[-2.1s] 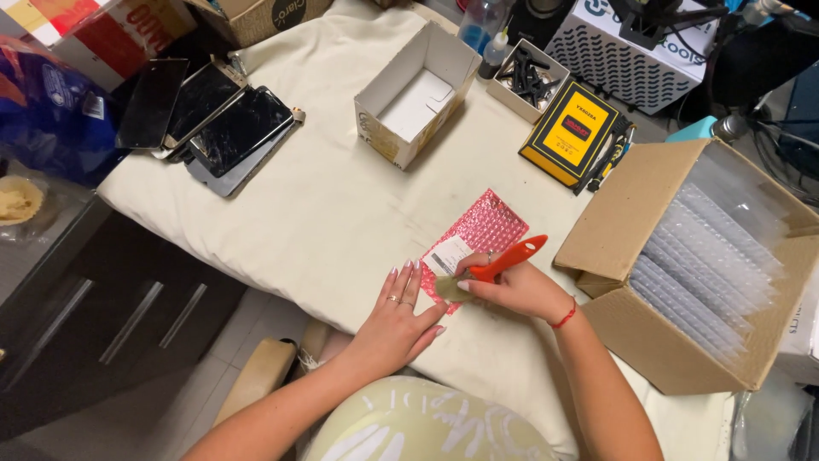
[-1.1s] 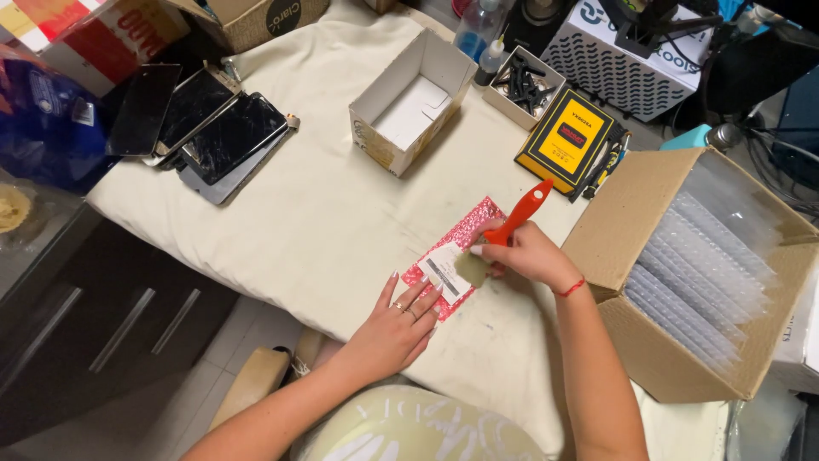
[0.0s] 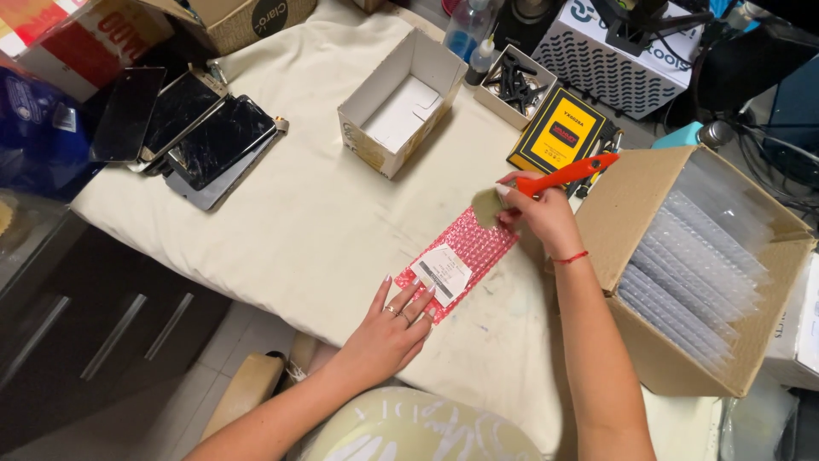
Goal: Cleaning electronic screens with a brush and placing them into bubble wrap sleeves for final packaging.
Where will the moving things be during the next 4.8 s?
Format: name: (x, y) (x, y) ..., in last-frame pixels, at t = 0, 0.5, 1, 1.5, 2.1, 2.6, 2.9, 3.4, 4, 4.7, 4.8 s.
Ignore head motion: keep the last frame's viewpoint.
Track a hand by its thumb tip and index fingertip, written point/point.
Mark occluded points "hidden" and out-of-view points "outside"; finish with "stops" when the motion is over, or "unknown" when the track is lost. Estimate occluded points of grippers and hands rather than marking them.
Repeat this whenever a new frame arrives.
red-handled paintbrush: (537, 186) (541, 179) (519, 284) (497, 258) (533, 190) (559, 213) (516, 209) (506, 196) (552, 218) (492, 240) (479, 261)
left hand: (423, 338)/(426, 322) (422, 338)/(427, 322) (422, 335)/(425, 320) (424, 334)/(425, 323) (424, 335)/(428, 318) (440, 351)/(439, 322) (440, 359)/(447, 322) (439, 355)/(448, 323) stops
right hand: (501, 195)/(499, 191) (508, 192)/(503, 186) (490, 271)/(487, 263) (453, 258)/(455, 254) (508, 189)/(505, 189) (522, 201)/(518, 194) (472, 212)/(479, 206) (473, 205)/(474, 200) (516, 214)/(517, 214) (456, 238)/(455, 233) (442, 255)/(440, 249)

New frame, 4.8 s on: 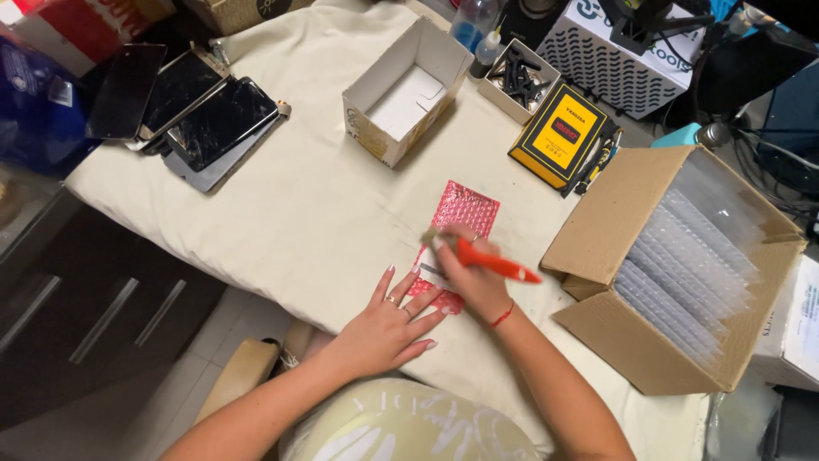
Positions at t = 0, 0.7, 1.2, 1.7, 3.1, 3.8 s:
red-handled paintbrush: (476, 257) (508, 304) (508, 301) (540, 317) (506, 281) (487, 284)
pink bubble wrap sleeve with screen: (452, 246) (453, 248) (457, 246) (462, 225) (462, 269) (459, 266)
left hand: (434, 345)/(441, 315) (424, 321)/(426, 311) (439, 296)/(425, 274) (438, 260)/(434, 252) (413, 327)/(425, 313) (401, 328)/(418, 314)
right hand: (439, 250)/(437, 244) (467, 299)/(466, 289) (466, 304)/(465, 300) (496, 293)/(498, 290) (462, 265)/(467, 255) (439, 275)/(445, 263)

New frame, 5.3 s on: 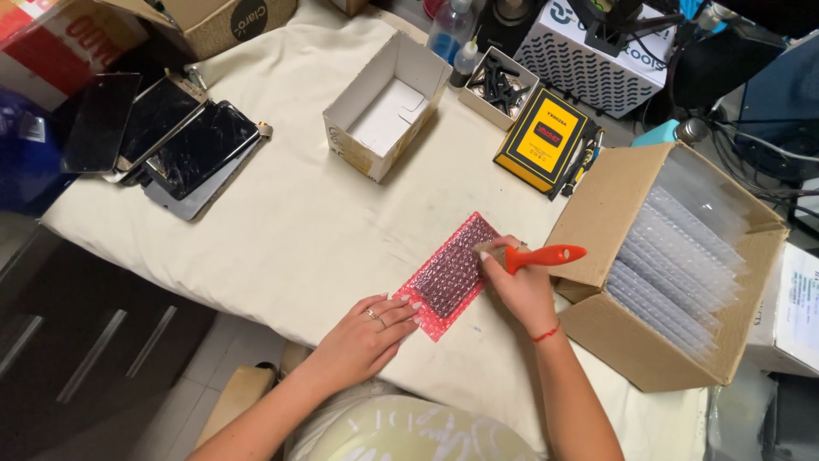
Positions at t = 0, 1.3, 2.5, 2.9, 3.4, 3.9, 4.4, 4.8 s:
red-handled paintbrush: (525, 256) (490, 239) (494, 275) (520, 295) (520, 254) (508, 234) (521, 250) (490, 243)
right hand: (492, 255)/(490, 255) (457, 250)/(457, 249) (448, 270)/(449, 259) (471, 293)/(470, 284) (492, 223)/(500, 215) (464, 233)/(465, 221) (508, 243)/(516, 247) (483, 262)/(508, 291)

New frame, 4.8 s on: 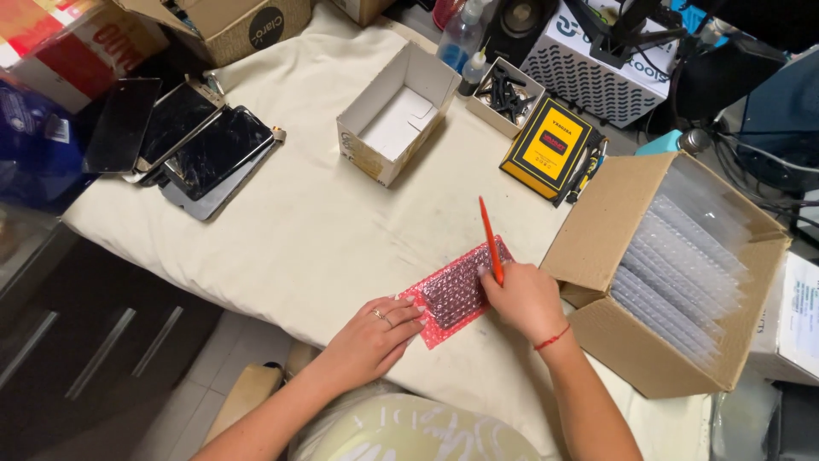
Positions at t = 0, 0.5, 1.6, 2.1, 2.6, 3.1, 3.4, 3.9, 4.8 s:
red-handled paintbrush: (493, 250) (484, 190) stops
pink bubble wrap sleeve with screen: (457, 291) (459, 290) (476, 380) (625, 360) (756, 381) (776, 386) (631, 324) (618, 320) (618, 321)
left hand: (408, 341)/(423, 327) (411, 337)/(422, 325) (454, 388)/(467, 370) (639, 384)/(666, 330) (635, 343)/(659, 297) (639, 339)/(672, 289) (639, 337)/(677, 259) (634, 312)/(659, 282) (615, 254)/(564, 222)
right hand: (485, 268)/(510, 297) (476, 197)/(508, 183) (525, 412)/(518, 380) (677, 407)/(676, 389) (761, 397)/(779, 381) (753, 381)/(770, 376) (700, 353)/(691, 340) (656, 332)/(653, 333) (739, 355)/(701, 351)

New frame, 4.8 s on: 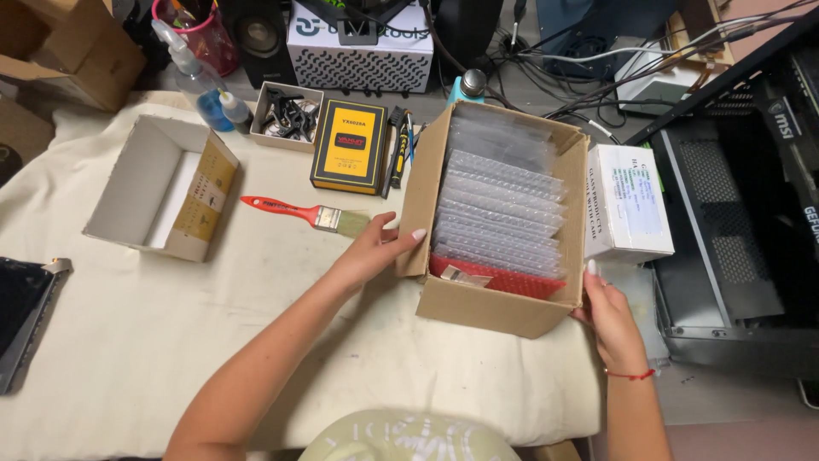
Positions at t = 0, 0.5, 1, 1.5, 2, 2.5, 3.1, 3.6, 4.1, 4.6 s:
pink bubble wrap sleeve with screen: (496, 278) (496, 278) (481, 292) (455, 337) (445, 375) hidden hidden hidden hidden hidden
cardboard box of clear bubble sleeves: (499, 220) (496, 222) (482, 237) (460, 267) (451, 302) (439, 297) (437, 296) (441, 286) stops
left hand: (425, 234)/(392, 215) (393, 199)/(388, 194) (384, 209)/(382, 204) (350, 266)/(352, 264) (380, 413)/(377, 331) (352, 384)/(396, 368) (381, 362)/(361, 306) (415, 402)/(425, 353) (399, 397)/(395, 353) (365, 375)/(383, 343)
right hand: (588, 267)/(569, 273) (587, 264)/(567, 273) (584, 274)/(572, 276) (606, 307)/(599, 288) (575, 379)/(564, 339) (515, 401)/(485, 367) (493, 356)/(521, 302) (509, 213)/(520, 189) (514, 189)/(511, 200) (488, 231)/(503, 192)

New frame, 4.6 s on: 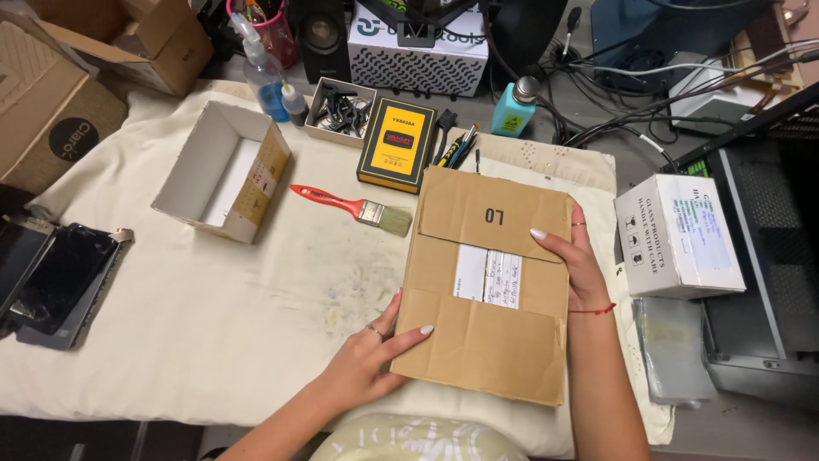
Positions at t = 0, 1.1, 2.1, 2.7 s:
cardboard box of clear bubble sleeves: (488, 283) (573, 216) (534, 251) (534, 251)
left hand: (400, 366)/(423, 335) (511, 298)/(526, 261) (129, 259)/(219, 210) (192, 278)/(217, 187)
right hand: (537, 235)/(554, 197) (623, 168)/(641, 140) (493, 243)/(451, 207) (410, 272)/(426, 196)

